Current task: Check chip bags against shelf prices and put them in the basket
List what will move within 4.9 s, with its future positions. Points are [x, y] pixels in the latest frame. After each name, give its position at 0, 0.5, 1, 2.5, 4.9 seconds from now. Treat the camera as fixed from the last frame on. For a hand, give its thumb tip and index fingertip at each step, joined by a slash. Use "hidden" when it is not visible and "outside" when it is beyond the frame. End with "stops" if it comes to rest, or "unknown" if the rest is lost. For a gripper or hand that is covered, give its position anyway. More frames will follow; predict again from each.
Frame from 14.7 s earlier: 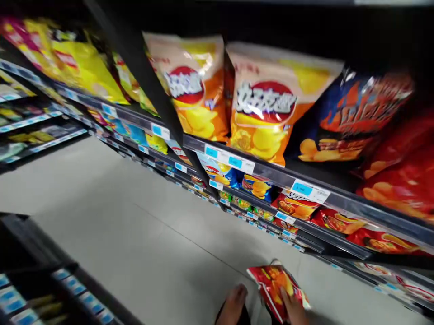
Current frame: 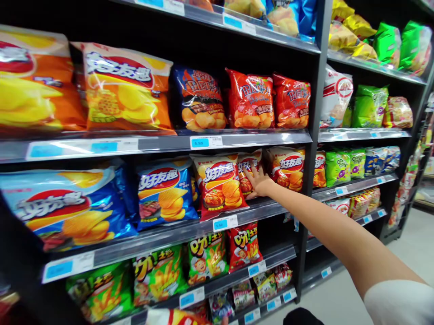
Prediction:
red and cream Orion chip bag: hidden hidden [239, 281] [332, 234] [268, 176]
right hand: [246, 199]/[244, 168] [248, 198]/[245, 167] [274, 238]/[265, 212] [335, 244]/[345, 239] [258, 196]/[272, 170]

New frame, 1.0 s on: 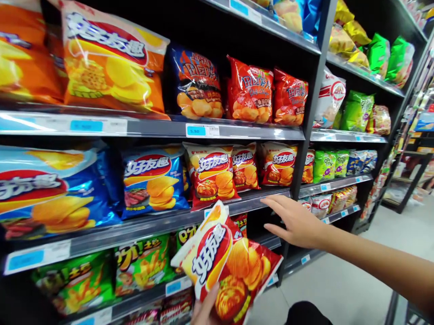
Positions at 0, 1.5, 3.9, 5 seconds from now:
red and cream Orion chip bag: [229, 266] [314, 225] [260, 170] [264, 171]
left hand: [217, 282]/[215, 262] [283, 182]/[290, 165] unknown
right hand: [266, 226]/[259, 202] [318, 233]/[326, 229] [250, 189]/[266, 164] [270, 217]/[270, 214]

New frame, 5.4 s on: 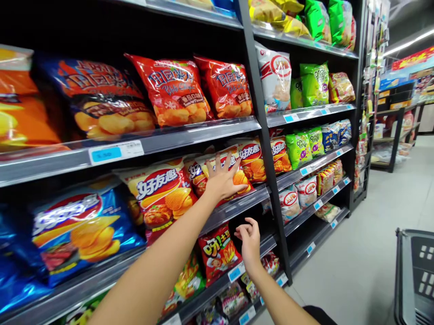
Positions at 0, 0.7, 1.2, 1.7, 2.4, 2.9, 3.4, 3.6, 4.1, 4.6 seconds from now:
left hand: [246, 183]/[240, 159] [247, 183]/[239, 158] [248, 182]/[240, 158] [247, 183]/[239, 159] [247, 182]/[241, 159] [196, 198]/[175, 168] [198, 199]/[180, 169] [198, 199]/[179, 168] [199, 210]/[180, 173] [198, 206]/[182, 174]
right hand: [242, 225]/[245, 220] [235, 231]/[238, 225] [233, 235]/[235, 228] [227, 239]/[228, 231] [224, 247]/[220, 248] [212, 258]/[208, 259] [207, 262]/[203, 265] [207, 263]/[203, 266] [205, 269]/[199, 274] [205, 271]/[199, 276]

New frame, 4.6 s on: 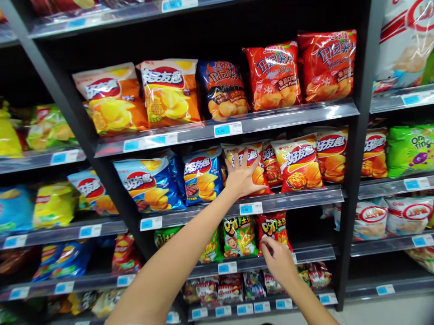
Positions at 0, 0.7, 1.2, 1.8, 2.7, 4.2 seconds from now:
right hand: [264, 245]/[258, 246] [262, 246]/[256, 247] [265, 246]/[259, 247] [267, 244]/[261, 245] [264, 245]/[258, 247] [272, 238]/[274, 222]

